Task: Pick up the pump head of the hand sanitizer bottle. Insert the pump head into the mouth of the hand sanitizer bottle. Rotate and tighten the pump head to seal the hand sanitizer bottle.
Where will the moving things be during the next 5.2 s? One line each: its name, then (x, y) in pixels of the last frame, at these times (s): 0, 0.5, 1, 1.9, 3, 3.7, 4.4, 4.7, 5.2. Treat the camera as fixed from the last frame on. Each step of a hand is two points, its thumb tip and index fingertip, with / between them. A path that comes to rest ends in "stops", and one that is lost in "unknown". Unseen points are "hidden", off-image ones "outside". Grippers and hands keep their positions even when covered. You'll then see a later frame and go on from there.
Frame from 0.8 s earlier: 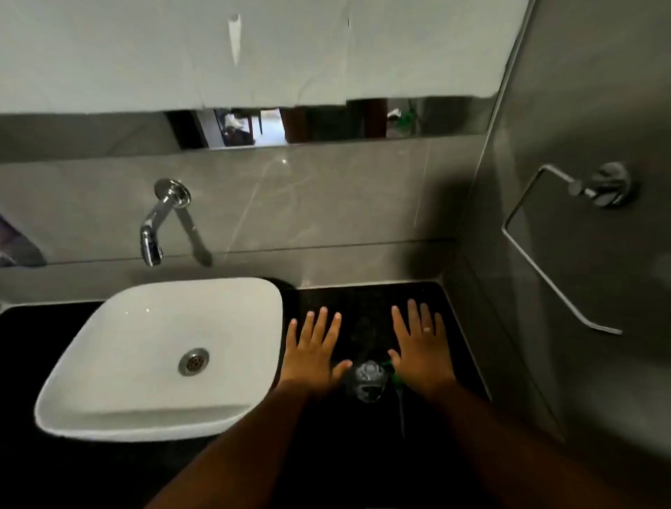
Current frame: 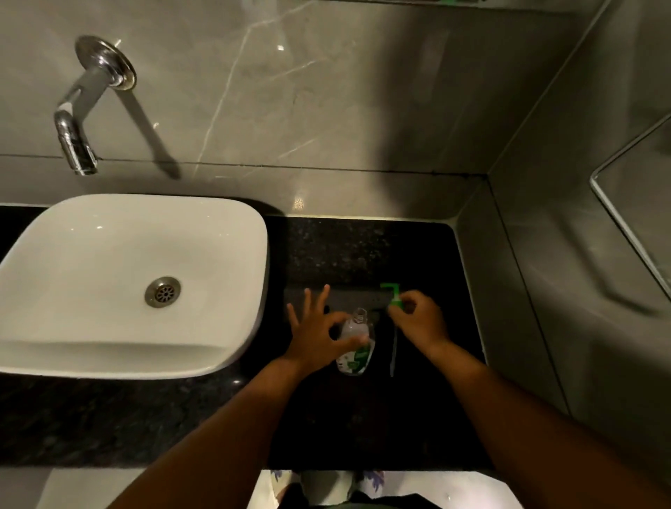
green pump head with dip tube: (395, 300) (380, 244) (364, 311) (364, 310) (362, 309) (366, 307) (357, 306) (361, 305) (354, 303)
right hand: (390, 308)/(395, 304) (378, 256)/(384, 240) (357, 325)/(369, 314) (347, 323)/(390, 283) (350, 322)/(376, 285) (343, 321)/(371, 285) (352, 323)/(371, 291) (356, 314)/(367, 283) (348, 318)/(347, 297)

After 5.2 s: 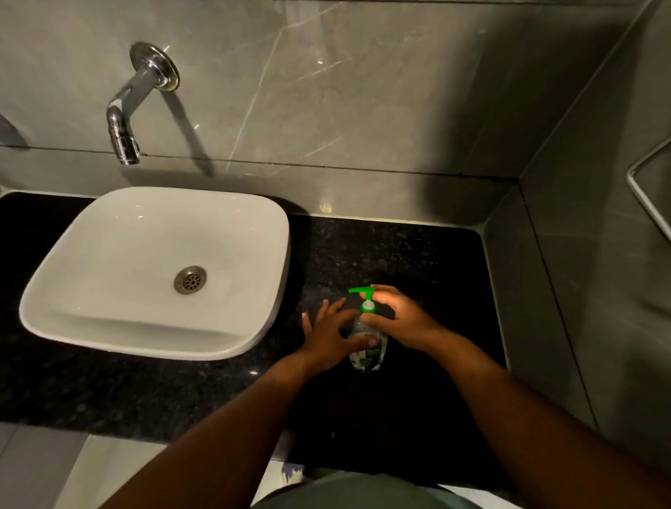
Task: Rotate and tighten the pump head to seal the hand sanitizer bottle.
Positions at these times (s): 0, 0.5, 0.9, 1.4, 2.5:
clear hand sanitizer bottle: (367, 344) (367, 345) (366, 334) (363, 316) (364, 317)
left hand: (376, 339)/(364, 311) (376, 339)/(363, 317) (370, 328)/(362, 311) (374, 323)/(363, 296) (369, 324)/(362, 298)
right hand: (362, 316)/(362, 296) (360, 316)/(360, 309) (361, 315)/(370, 303) (367, 301)/(364, 276) (378, 293)/(361, 298)

